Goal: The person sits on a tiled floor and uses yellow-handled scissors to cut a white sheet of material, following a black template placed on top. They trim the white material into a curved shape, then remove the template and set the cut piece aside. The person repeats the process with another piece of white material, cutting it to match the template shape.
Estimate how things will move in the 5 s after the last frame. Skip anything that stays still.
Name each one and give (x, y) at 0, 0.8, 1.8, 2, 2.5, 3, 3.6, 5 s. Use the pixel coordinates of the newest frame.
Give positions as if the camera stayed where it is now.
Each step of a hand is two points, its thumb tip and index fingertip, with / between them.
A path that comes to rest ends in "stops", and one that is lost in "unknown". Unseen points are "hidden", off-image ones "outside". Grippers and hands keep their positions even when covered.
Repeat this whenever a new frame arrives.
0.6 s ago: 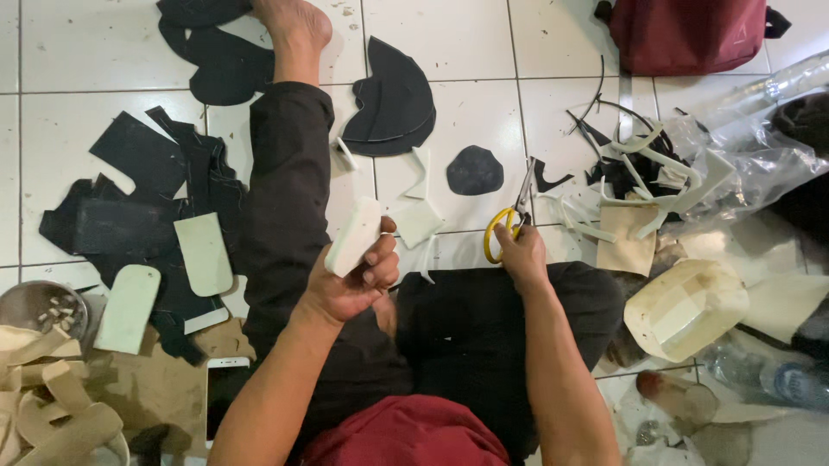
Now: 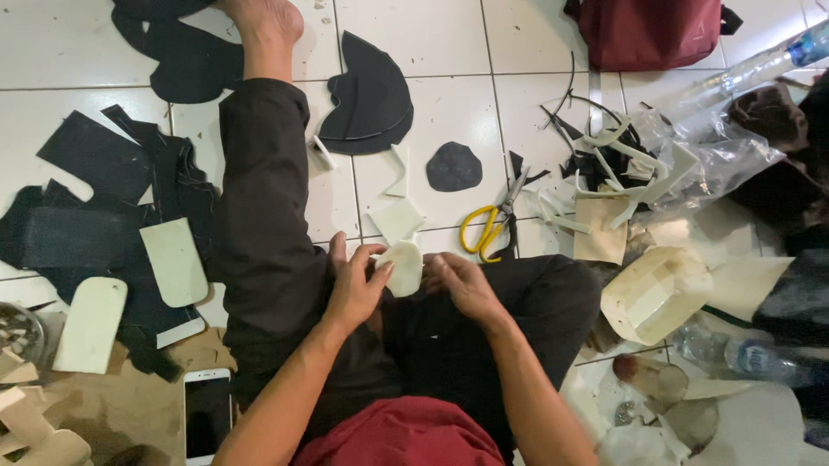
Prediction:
rounded white cut piece: (402, 268) (417, 261) (402, 268) (401, 269) (337, 258) (357, 261) (350, 245) (331, 259)
left hand: (394, 266)/(383, 250) (425, 292)/(419, 276) (401, 289)/(401, 285) (393, 289)/(391, 286) (300, 263)/(311, 249) (346, 267)/(343, 260) (342, 262)/(336, 251) (329, 278)/(317, 262)
right hand: (436, 258)/(422, 260) (419, 273)/(423, 269) (407, 284)/(412, 275) (403, 285)/(415, 268) (426, 258)/(431, 251) (427, 262)/(428, 251) (434, 254)/(437, 246) (429, 258)/(435, 248)

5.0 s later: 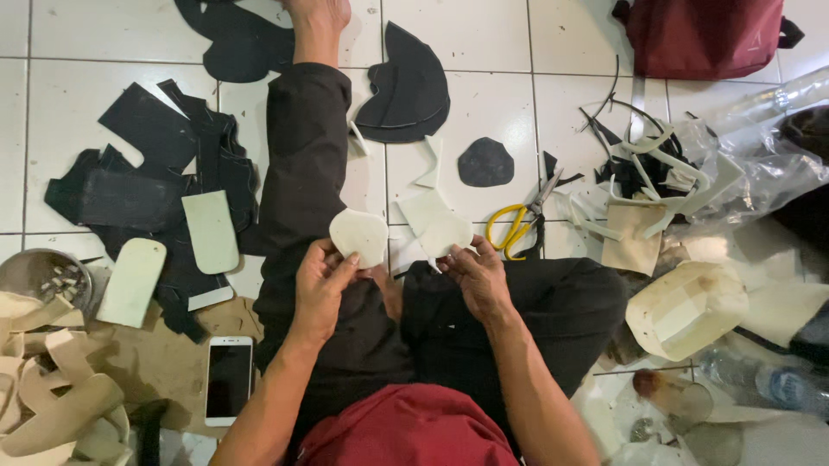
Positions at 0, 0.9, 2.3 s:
rounded white cut piece: (359, 238) (362, 242) (380, 165)
rounded white cut piece: (446, 238) (446, 236) (445, 256)
left hand: (356, 256)/(345, 240) (364, 257)/(352, 244) (387, 182)/(380, 163)

